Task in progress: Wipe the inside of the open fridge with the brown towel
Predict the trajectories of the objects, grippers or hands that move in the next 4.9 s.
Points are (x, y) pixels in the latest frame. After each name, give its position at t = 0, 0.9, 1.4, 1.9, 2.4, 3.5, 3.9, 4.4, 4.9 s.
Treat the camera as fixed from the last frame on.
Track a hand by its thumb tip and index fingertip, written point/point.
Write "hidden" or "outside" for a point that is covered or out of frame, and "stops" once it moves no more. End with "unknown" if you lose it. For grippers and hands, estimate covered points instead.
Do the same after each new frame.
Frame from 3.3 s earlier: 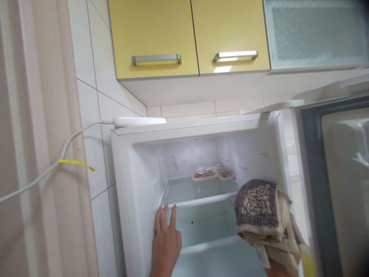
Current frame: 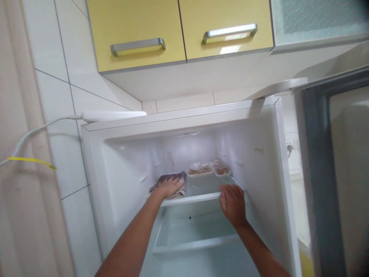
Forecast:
brown patterned towel: (170, 185) (171, 179) (171, 178) (172, 177) (172, 176) (170, 196) (205, 191) (221, 190) (222, 186)
right hand: (223, 193)/(219, 189) (223, 193)/(218, 189) (222, 193)/(218, 189) (223, 193)/(219, 189) (224, 194)/(219, 189) (223, 196)/(218, 190) (234, 196)/(234, 180) (240, 200)/(238, 181) (241, 200)/(239, 181)

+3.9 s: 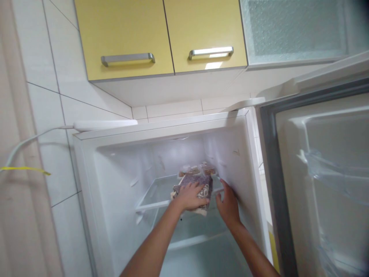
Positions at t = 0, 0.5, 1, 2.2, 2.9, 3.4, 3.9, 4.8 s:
brown patterned towel: (194, 192) (207, 190) (209, 186) (157, 202) (163, 181) (162, 183) (170, 186) (190, 196)
left hand: (209, 202)/(205, 185) (219, 195)/(215, 183) (221, 197)/(219, 181) (160, 198)/(167, 192) (167, 185)/(171, 179) (166, 187)/(172, 183) unknown
right hand: (219, 194)/(219, 180) (224, 198)/(222, 181) (225, 197)/(223, 180) (223, 204)/(216, 189) (221, 204)/(218, 190) (221, 204)/(217, 190) (222, 206)/(218, 189) (226, 207)/(223, 189)

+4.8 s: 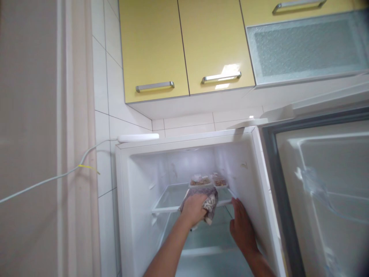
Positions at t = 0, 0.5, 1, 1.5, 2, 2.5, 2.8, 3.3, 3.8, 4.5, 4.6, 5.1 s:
brown patterned towel: (201, 203) (185, 205) (170, 207) (171, 203) (178, 207) (216, 199) (206, 202) (173, 206) (163, 183) (156, 184) (160, 182) (165, 175)

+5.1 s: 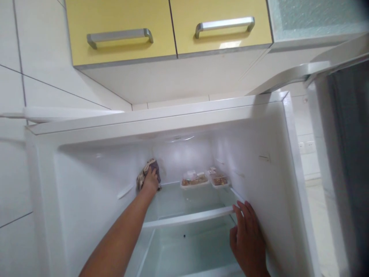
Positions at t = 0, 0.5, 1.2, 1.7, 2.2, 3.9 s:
brown patterned towel: (149, 175) (122, 197) (129, 189) (147, 177) (142, 185) (137, 175)
left hand: (155, 187)/(159, 186) (124, 223)/(128, 213) (138, 205)/(143, 200) (156, 191)/(159, 188) (156, 201)/(154, 197) (155, 177)/(153, 173)

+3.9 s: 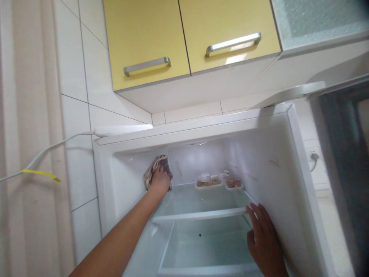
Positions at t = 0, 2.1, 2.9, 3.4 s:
brown patterned towel: (159, 173) (182, 159) (184, 157) (181, 174)
left hand: (173, 176)/(172, 173) (191, 158)/(188, 151) (191, 165)/(193, 156) (190, 171)/(183, 169)

